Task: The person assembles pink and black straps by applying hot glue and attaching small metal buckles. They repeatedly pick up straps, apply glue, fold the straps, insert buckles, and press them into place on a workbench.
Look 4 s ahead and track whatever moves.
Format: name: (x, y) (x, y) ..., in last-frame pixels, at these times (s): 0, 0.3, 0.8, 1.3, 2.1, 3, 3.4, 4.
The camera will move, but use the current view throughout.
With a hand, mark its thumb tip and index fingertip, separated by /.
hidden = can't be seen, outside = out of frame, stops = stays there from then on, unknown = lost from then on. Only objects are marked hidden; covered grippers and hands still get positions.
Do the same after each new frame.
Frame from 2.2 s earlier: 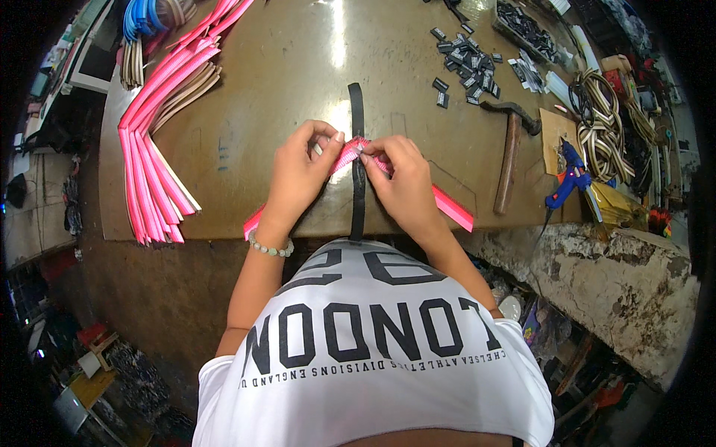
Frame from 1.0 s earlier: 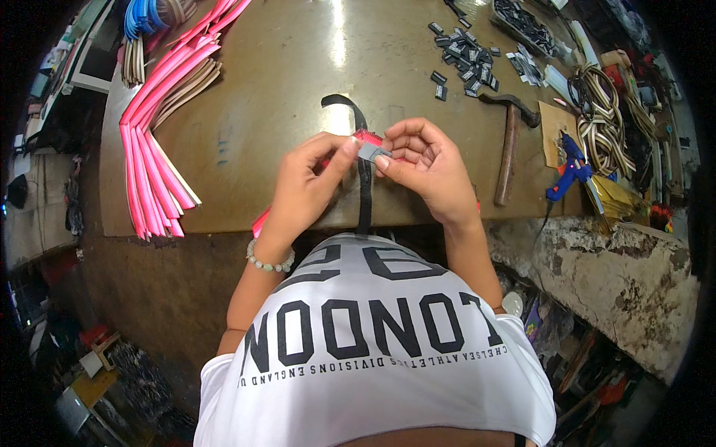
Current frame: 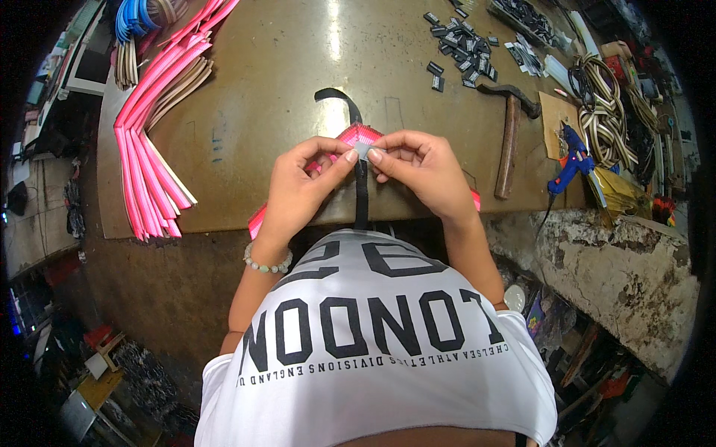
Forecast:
pink V-shaped strap: (359, 133) (359, 131) (358, 129) (357, 130) (359, 135) (347, 144) stops
black ribbon strip: (361, 163) (362, 162) (360, 157) (360, 155) (364, 128) (351, 130) stops
small black and gray label: (364, 150) (364, 146) (363, 135) (362, 134) (376, 138) (364, 152) (364, 152) hidden
wooden-handled hammer: (510, 135) (510, 135) (510, 135) (510, 135) (510, 135) (415, 168) (393, 148) (514, 141)
left hand: (351, 157)/(347, 154) (351, 152)/(344, 153) (346, 136)/(334, 130) (351, 153)/(345, 141) (357, 141)/(342, 139) (302, 133)/(302, 125) (319, 134)/(315, 128) (348, 150)/(346, 138)
right hand: (372, 154)/(367, 149) (370, 154)/(367, 149) (367, 137)/(378, 146) (368, 138)/(377, 145) (365, 105)/(353, 99) (409, 164)/(420, 172) (390, 156)/(411, 160) (364, 151)/(382, 157)

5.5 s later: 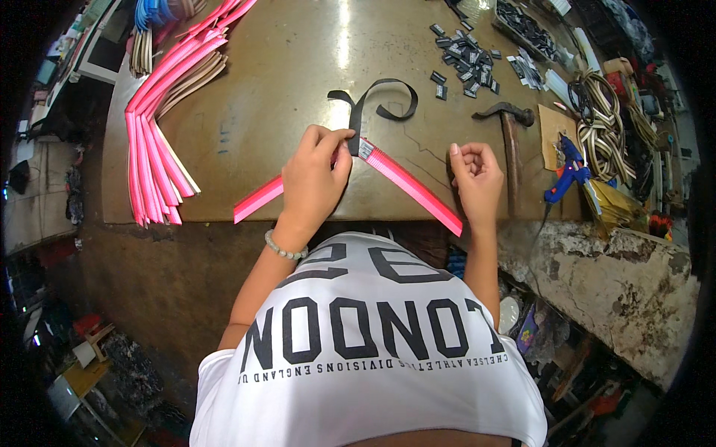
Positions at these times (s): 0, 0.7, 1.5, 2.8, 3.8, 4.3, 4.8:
pink V-shaped strap: (355, 144) (387, 81) outside stops
black ribbon strip: (355, 131) (400, 69) outside stops
small black and gray label: (366, 149) (390, 88) hidden hidden hidden hidden hidden
black ribbon strip: hidden hidden hidden hidden hidden outside (348, 96)
left hand: (345, 148)/(350, 136) (343, 71)/(346, 65) unknown
right hand: (452, 149)/(457, 155) (458, 149)/(463, 156) (431, 46)/(442, 53) outside (444, 144)/(445, 139) (445, 148)/(443, 146) (347, 127)/(347, 134)

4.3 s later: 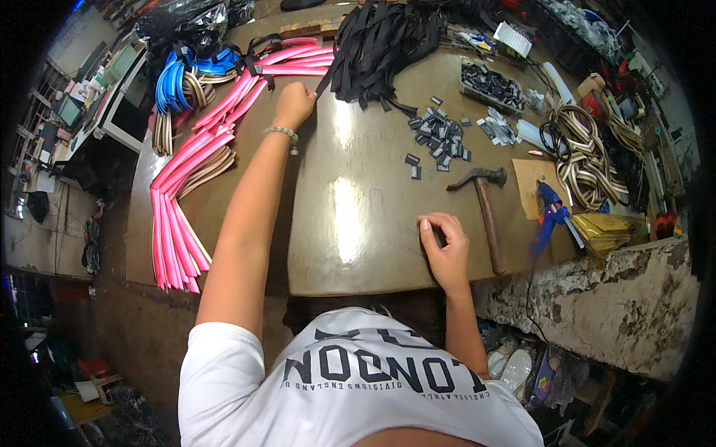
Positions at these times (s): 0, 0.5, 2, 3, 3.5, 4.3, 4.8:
black ribbon strip: (335, 65) (331, 190) (331, 183) stops
blue hot glue gun: (553, 212) (553, 212) (419, 187) (521, 143) (542, 193) stops
pink V-shaped strap: hidden hidden hidden hidden (158, 187) (342, 208) (344, 208)
left hand: (315, 94)/(307, 95) (342, 262)/(334, 261) (346, 279)/(344, 246) (324, 269)/(315, 240) (161, 185)/(153, 190) (334, 209)/(333, 201) (335, 211)/(331, 209)
right hand: (425, 223)/(423, 220) (334, 216)/(336, 221) (436, 202)/(446, 172) (507, 168)/(516, 153) (533, 232)/(541, 246) (347, 205)/(348, 192) (352, 206)/(355, 202)

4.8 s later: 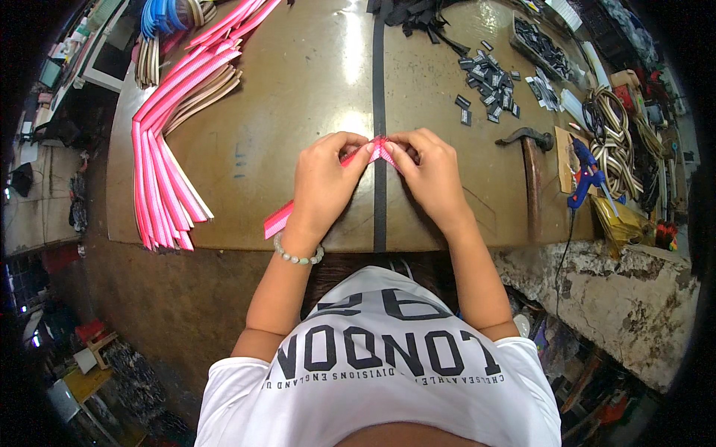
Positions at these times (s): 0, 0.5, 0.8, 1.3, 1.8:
blue hot glue gun: (587, 171) (587, 171) (590, 167) (449, 127) (436, 163)
right hand: (390, 145)/(392, 140) (447, 170)/(446, 156) (582, 166)/(591, 179) (440, 138)/(460, 114) (435, 174)/(455, 146)

